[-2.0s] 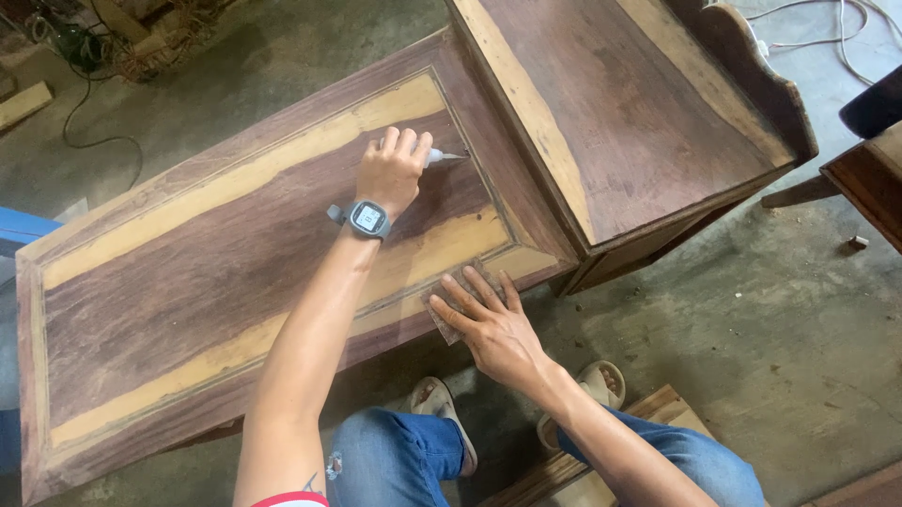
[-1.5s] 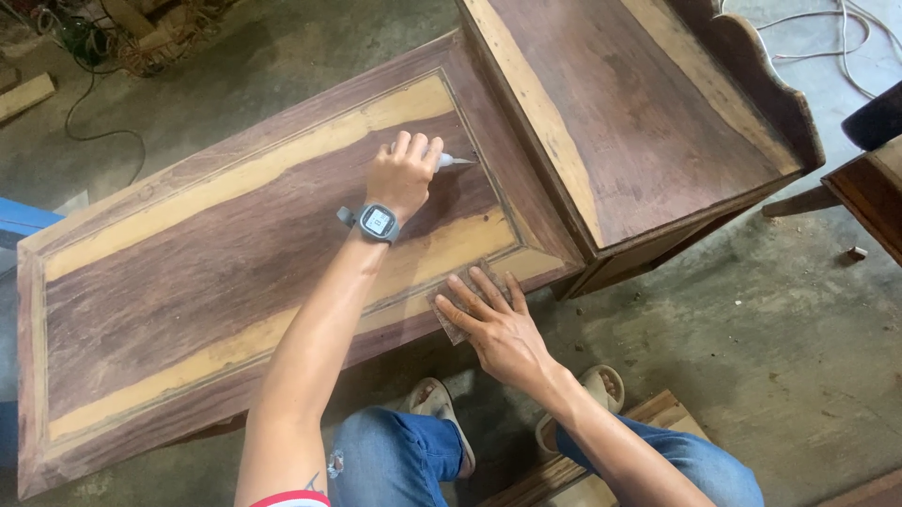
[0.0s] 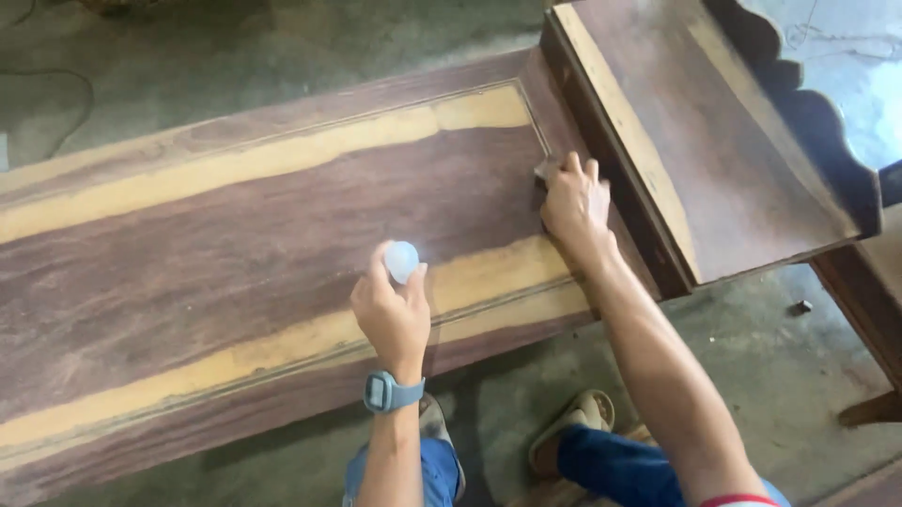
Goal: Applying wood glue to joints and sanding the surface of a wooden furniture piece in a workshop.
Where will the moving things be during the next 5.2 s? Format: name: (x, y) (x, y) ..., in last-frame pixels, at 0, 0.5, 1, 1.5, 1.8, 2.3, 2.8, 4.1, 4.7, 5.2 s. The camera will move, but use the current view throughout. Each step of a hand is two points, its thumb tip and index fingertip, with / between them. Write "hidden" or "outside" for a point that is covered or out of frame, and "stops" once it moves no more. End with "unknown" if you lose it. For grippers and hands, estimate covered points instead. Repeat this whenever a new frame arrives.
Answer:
translucent white glue bottle: (402, 261) (393, 255) (364, 252) stops
folded brown sandpaper: (548, 173) (554, 211) (546, 172) (575, 268) (496, 151) (526, 141) (549, 214) (558, 236) (563, 225) (566, 215)
left hand: (423, 264)/(387, 245) (415, 261)/(379, 237) (395, 258)/(332, 232) (539, 270)/(564, 244) (476, 178)/(482, 147) (503, 156)/(508, 152) (519, 216)/(522, 219) (548, 232)/(549, 223) (544, 197)/(542, 194) (558, 227)/(574, 196)
right hand: (558, 203)/(553, 190) (561, 247)/(558, 218) (554, 191)/(552, 180) (595, 327)/(592, 281) (713, 288)/(732, 256) (693, 298)/(721, 250) (691, 300)/(722, 252) (686, 300)/(716, 253) stops

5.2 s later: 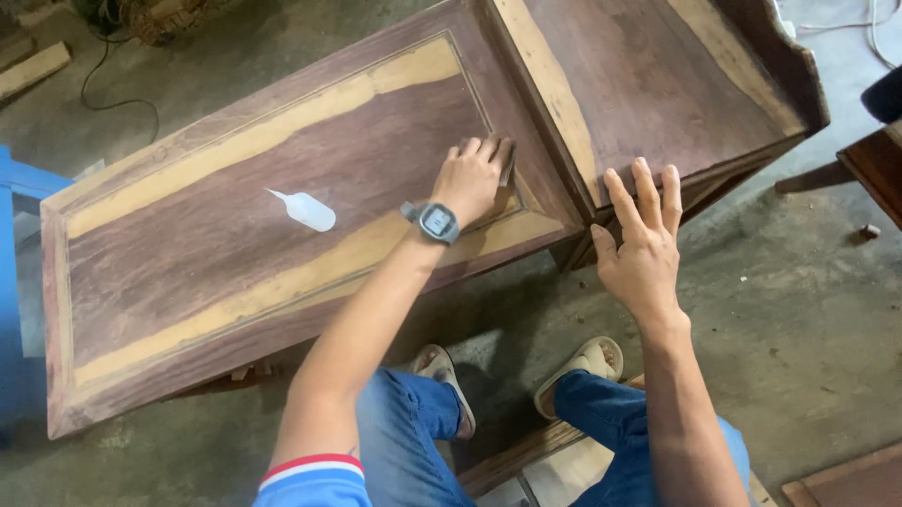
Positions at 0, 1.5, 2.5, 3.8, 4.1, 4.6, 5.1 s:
translucent white glue bottle: (309, 211) (309, 211) (309, 211) (397, 203) (446, 196) stops
folded brown sandpaper: (503, 162) (509, 238) (498, 235) (502, 220) (512, 216) (494, 239) (505, 208)
left hand: (496, 175)/(508, 142) (480, 255)/(499, 246) (402, 217)/(412, 216) (419, 216)/(394, 184) (456, 213)/(448, 180) (445, 207)/(451, 182) (437, 208)/(453, 182)
right hand: (597, 228)/(609, 174) (598, 237)/(608, 184) (520, 256)/(509, 222) (523, 237)/(504, 207) (539, 241)/(509, 202) (519, 260)/(494, 226) (526, 229)/(507, 199)

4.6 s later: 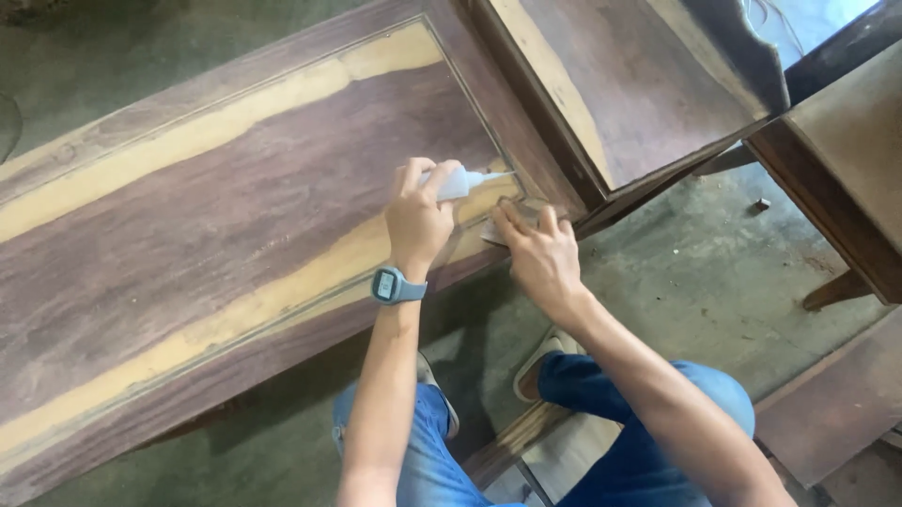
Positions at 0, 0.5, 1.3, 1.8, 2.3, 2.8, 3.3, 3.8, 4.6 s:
translucent white glue bottle: (452, 183) (452, 184) (460, 181) (460, 181) (462, 181) (464, 181) (462, 181) (421, 173) (337, 180)
folded brown sandpaper: (499, 228) (509, 196) (513, 240) (513, 240) (513, 240) (512, 241) (513, 241) (494, 210) (500, 223)
left hand: (447, 198)/(456, 171) (438, 200)/(457, 171) (446, 195)/(467, 172) (445, 196)/(469, 173) (444, 196)/(469, 176) (444, 193)/(471, 174) (446, 194)/(470, 170) (441, 190)/(413, 155) (363, 182)/(326, 167)
right hand: (525, 247)/(499, 215) (532, 216)/(511, 186) (542, 269)/(507, 228) (540, 268)/(506, 230) (541, 268)/(507, 230) (541, 268)/(506, 229) (541, 269)/(506, 231) (521, 229)/(498, 197) (534, 255)/(507, 214)

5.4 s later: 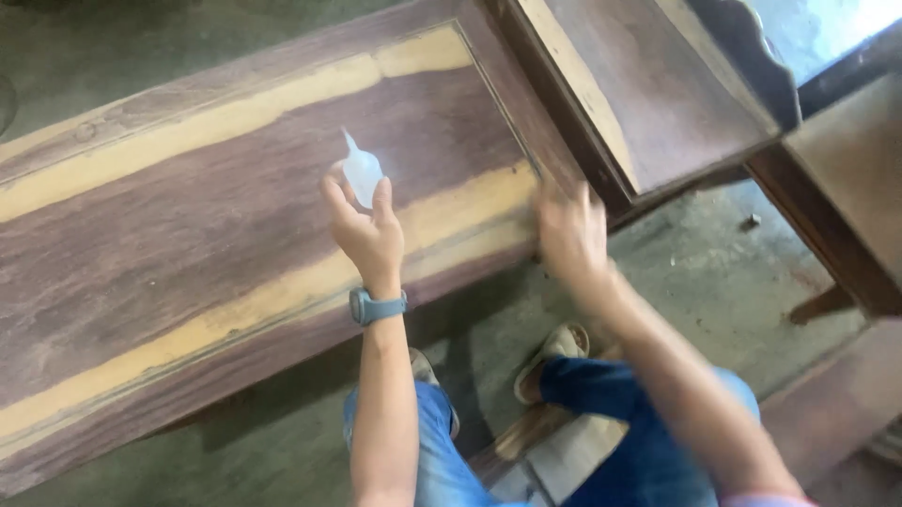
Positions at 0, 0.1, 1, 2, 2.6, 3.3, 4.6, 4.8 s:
translucent white glue bottle: (362, 175) (363, 179) (350, 180) (356, 178) (361, 183) (363, 180) (384, 180) (383, 137)
folded brown sandpaper: (530, 183) (531, 179) (509, 216) (514, 198) (504, 147) (506, 140) (472, 86) (455, 145)
left hand: (380, 181)/(347, 168) (379, 182)/(346, 170) (365, 188)/(335, 170) (370, 186)/(341, 170) (375, 193)/(351, 175) (379, 191)/(349, 171) (403, 190)/(367, 172) (405, 153)/(372, 127)
right hand: (551, 213)/(543, 197) (549, 191)/(543, 173) (535, 240)/(515, 207) (530, 199)/(523, 179) (519, 163)/(513, 147) (526, 169)/(517, 147) (492, 103)/(480, 90) (479, 165)/(459, 137)

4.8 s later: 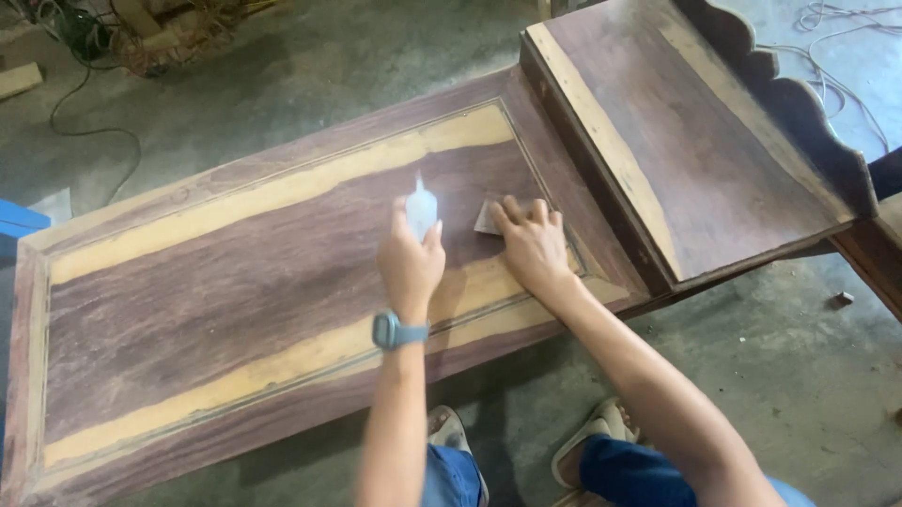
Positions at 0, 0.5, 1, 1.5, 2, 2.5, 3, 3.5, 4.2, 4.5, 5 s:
translucent white glue bottle: (420, 211) (455, 145) (464, 139) (469, 140) (470, 139) (470, 141) (471, 142) (473, 148) (466, 148) (394, 175) (331, 206)
folded brown sandpaper: (492, 217) (511, 214) (511, 212) (512, 213) (512, 212) (511, 212) (510, 213) (510, 215) (513, 212) (495, 225) (513, 152)
left hand: (440, 226)/(411, 202) (450, 164)/(449, 140) (452, 154)/(455, 130) (444, 151)/(461, 127) (445, 150)/(462, 127) (444, 152)/(463, 128) (446, 152)/(464, 129) (446, 157)/(466, 136) (452, 164)/(459, 135) (409, 192)/(385, 174) (348, 217)/(322, 212)
right hand: (515, 238)/(496, 209) (531, 238)/(510, 206) (529, 236)/(508, 206) (528, 237)/(508, 207) (530, 236)/(509, 207) (529, 235)/(509, 207) (527, 236)/(509, 208) (526, 240)/(508, 208) (531, 237)/(511, 205) (514, 251)/(500, 218) (532, 180)/(543, 155)

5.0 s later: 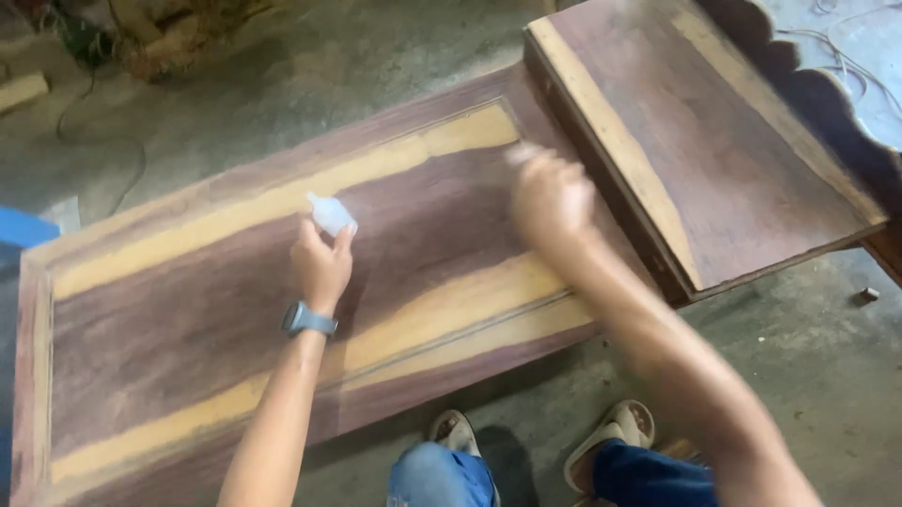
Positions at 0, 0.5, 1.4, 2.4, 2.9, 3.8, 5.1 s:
folded brown sandpaper: (520, 155) (523, 144) (527, 125) (528, 169) (500, 152) (489, 200) (513, 146)
right hand: (540, 184)/(552, 157) (533, 126)/(530, 125) (539, 117)/(547, 115) (536, 189)/(530, 178) (510, 162)/(503, 150) (508, 211)/(494, 185) (524, 167)/(520, 147)

